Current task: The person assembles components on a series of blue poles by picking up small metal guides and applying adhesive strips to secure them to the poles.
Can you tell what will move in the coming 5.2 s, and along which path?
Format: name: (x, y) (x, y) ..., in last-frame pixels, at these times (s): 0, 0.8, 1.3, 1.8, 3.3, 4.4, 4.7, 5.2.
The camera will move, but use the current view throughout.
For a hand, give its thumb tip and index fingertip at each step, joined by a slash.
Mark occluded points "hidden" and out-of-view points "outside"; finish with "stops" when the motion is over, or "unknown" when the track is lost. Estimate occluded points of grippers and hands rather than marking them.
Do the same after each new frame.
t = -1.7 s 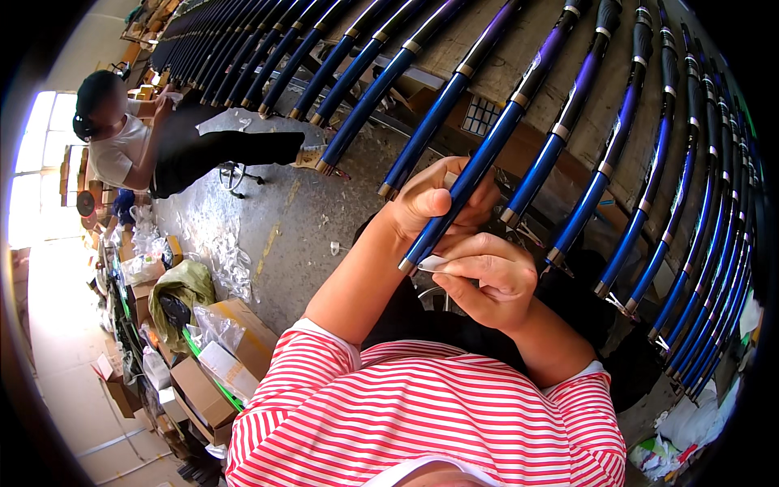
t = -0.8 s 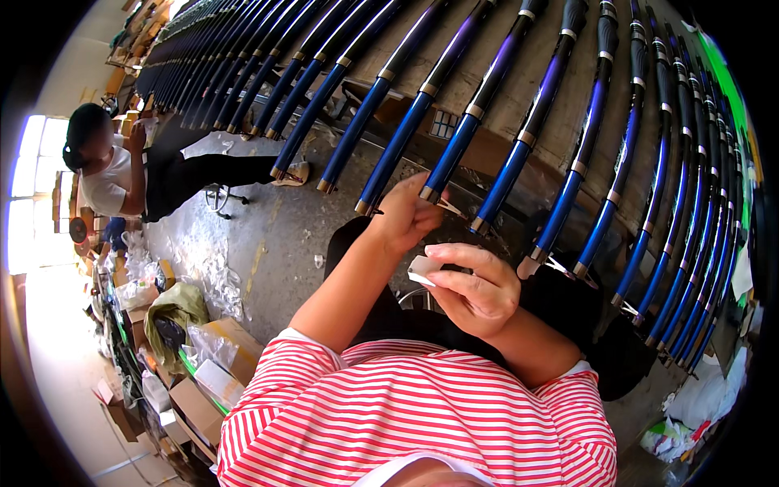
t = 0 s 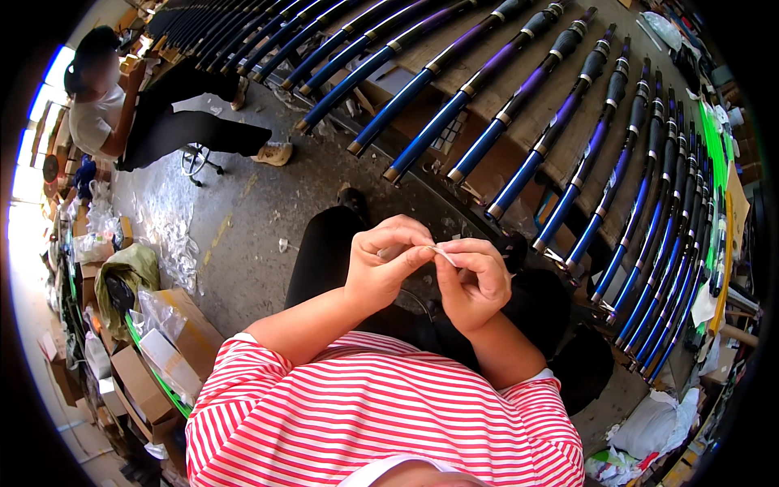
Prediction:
blue fishing rod: (504, 118) (504, 116) (511, 115) (507, 114) (496, 110) (519, 112) (503, 120) (507, 122)
small white adhesive strip: (442, 253) (440, 277) (449, 250) (436, 242) (435, 244) (442, 252) (460, 291) (438, 251)
left hand: (429, 254)/(430, 247) (448, 134)/(483, 145) (431, 156)/(475, 171) (432, 171)/(473, 183) (436, 175)/(469, 196) (429, 176)/(473, 182) (431, 196)/(431, 210) (380, 250)/(371, 262)
right hand: (435, 256)/(449, 254) (437, 287)/(458, 275) (447, 259)/(457, 247) (436, 251)/(444, 244) (433, 254)/(443, 246) (438, 257)/(447, 252) (454, 296)/(460, 296) (438, 256)/(440, 254)

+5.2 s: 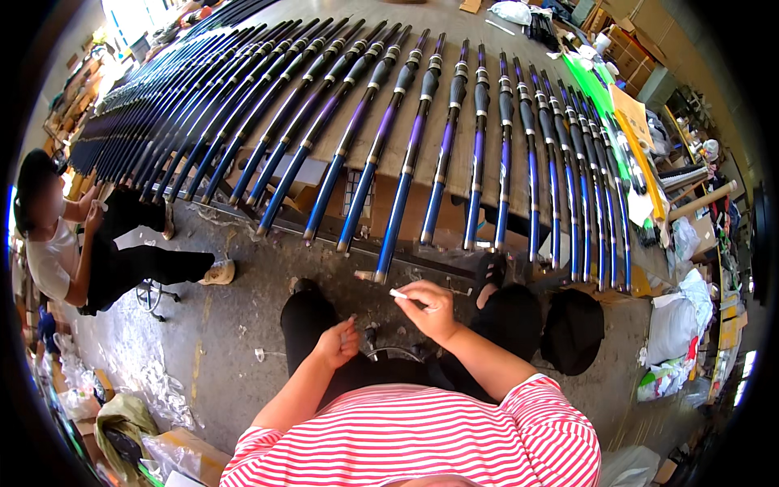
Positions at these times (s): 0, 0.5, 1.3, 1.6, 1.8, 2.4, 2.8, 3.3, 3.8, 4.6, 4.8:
small white adhesive strip: (398, 293) (404, 278) (413, 322) (424, 311) (437, 302) (463, 292) (458, 297) (457, 294) (435, 287) (431, 295) (432, 294)
left hand: (350, 318)/(347, 331) (364, 328)/(360, 340) outside (621, 468)/(619, 460) (637, 434)/(650, 407) (395, 221)/(417, 225) (403, 200)/(431, 200) (400, 231)/(434, 219) (400, 238)/(433, 227) (403, 243)/(433, 232) (405, 243)/(434, 232)
right hand: (400, 297)/(401, 295) (406, 284)/(409, 281) (418, 325)/(422, 323) (429, 316)/(432, 312) (442, 307)/(448, 302) (460, 298)/(468, 290) (456, 301)/(464, 293) (456, 299)/(462, 289) (438, 297)/(445, 286) (434, 298)/(439, 292) (435, 298)/(438, 291)

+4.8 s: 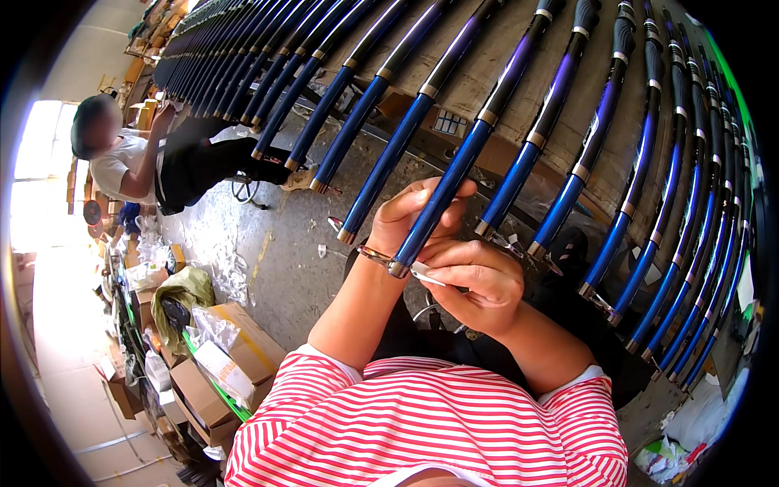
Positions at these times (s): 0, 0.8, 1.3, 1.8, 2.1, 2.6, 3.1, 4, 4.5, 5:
blue fishing rod: (537, 140) (537, 140) (537, 140) (537, 140) (537, 140) (540, 143) (547, 148) (557, 153) (565, 157) (570, 164)
small white adhesive strip: (424, 273) (425, 277) (425, 276) (452, 282) (471, 305) (484, 318) (484, 310) (475, 281) (474, 282) (481, 280)
left hand: (416, 191)/(469, 185) (421, 202)/(464, 202) (429, 206)/(455, 198) (419, 172)/(466, 182) (422, 162)/(467, 156) (475, 147)/(523, 163) (464, 195)/(515, 202) (460, 210)/(516, 204) (459, 211)/(513, 201) (466, 217)/(513, 206)
right hand: (430, 278)/(431, 273) (430, 283)/(434, 277) (431, 282)/(433, 278) (455, 288)/(462, 285) (475, 309)/(482, 311) (490, 322)/(498, 326) (487, 316)/(495, 313) (478, 290)/(488, 285) (478, 289)/(486, 287) (486, 293)/(496, 286)

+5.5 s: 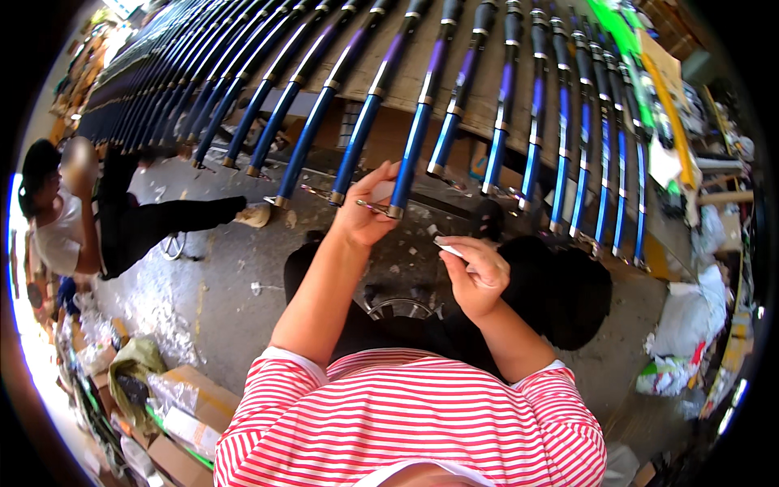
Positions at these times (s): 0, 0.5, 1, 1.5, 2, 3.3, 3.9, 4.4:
small white adhesive strip: (448, 248) (451, 264) hidden hidden hidden hidden hidden hidden
left hand: (384, 160)/(407, 161) (356, 260)/(355, 261) (378, 235)/(377, 241) (411, 238)/(412, 234) (420, 238)/(416, 238) (427, 272)/(444, 277) (393, 285)/(412, 287) (407, 262)/(432, 261)
right hand: (441, 253)/(450, 246) (449, 281)/(454, 267) (505, 375)/(506, 374) (502, 389)/(501, 388) (517, 381)/(518, 377) (440, 306)/(436, 295) (435, 327)/(428, 324) (447, 296)/(439, 289)

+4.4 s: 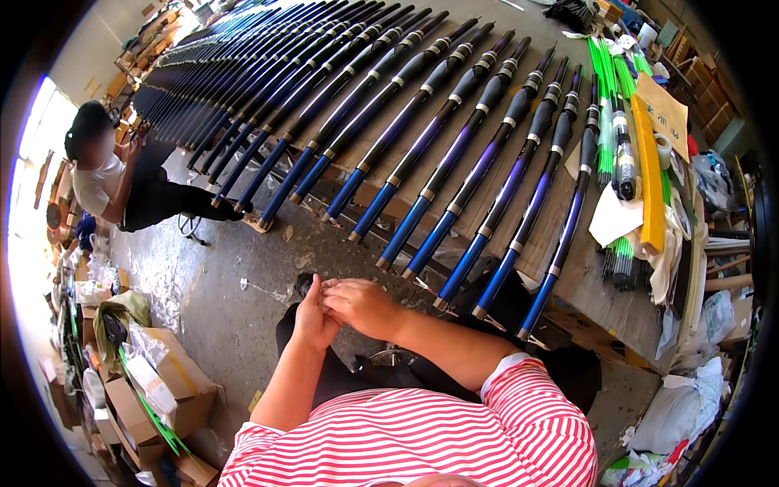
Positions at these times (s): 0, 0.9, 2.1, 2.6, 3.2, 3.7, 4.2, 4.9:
small white adhesive strip: hidden (323, 312) (338, 291) (337, 295) (335, 293) (341, 281) (340, 274) (338, 269)
left hand: (314, 276)/(334, 282) (309, 286)/(331, 295) (321, 299)/(326, 291) (328, 293)/(330, 294) (329, 300)/(329, 291) (316, 251)/(323, 252) (310, 166)/(326, 177) (297, 194)/(337, 182)
right hand: (333, 313)/(327, 304) (338, 299)/(333, 294) (345, 287)/(341, 284) (339, 301)/(339, 285) (343, 299)/(344, 293) (346, 287)/(349, 284) (346, 281)/(351, 276) (342, 280)/(345, 273)

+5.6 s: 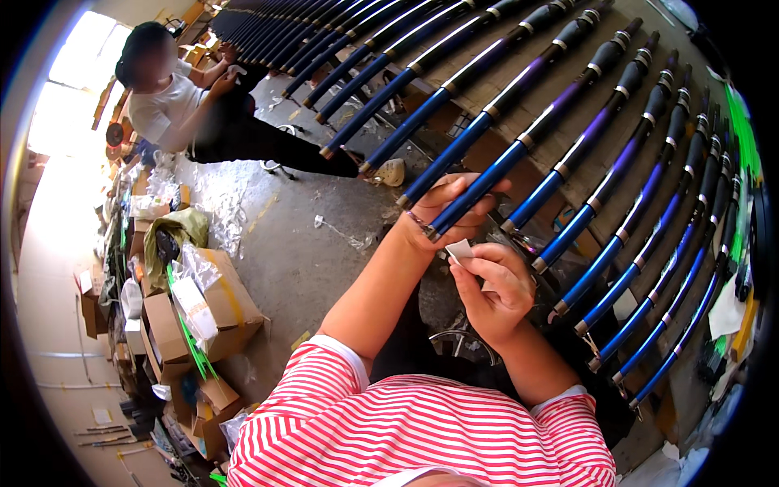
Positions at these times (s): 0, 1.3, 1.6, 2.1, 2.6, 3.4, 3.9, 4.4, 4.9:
small white adhesive strip: (459, 251) (449, 252) (449, 254) (449, 257) (448, 257) (478, 279) (480, 282) (481, 287) (493, 289)
left hand: (453, 180)/(505, 186) (454, 196)/(499, 189) (452, 201)/(497, 201) (460, 212)/(488, 211) (457, 219)/(485, 224) (451, 210)/(458, 222) (468, 288)/(468, 281) (465, 285)/(467, 282) (466, 187)/(482, 195)
right hand: (453, 267)/(466, 259) (452, 266)/(459, 260) (451, 269)/(458, 263) (452, 271)/(459, 266) (451, 273)/(458, 267) (479, 290)/(487, 288) (480, 293)/(484, 287) (476, 296)/(481, 288) (484, 302)/(493, 296)

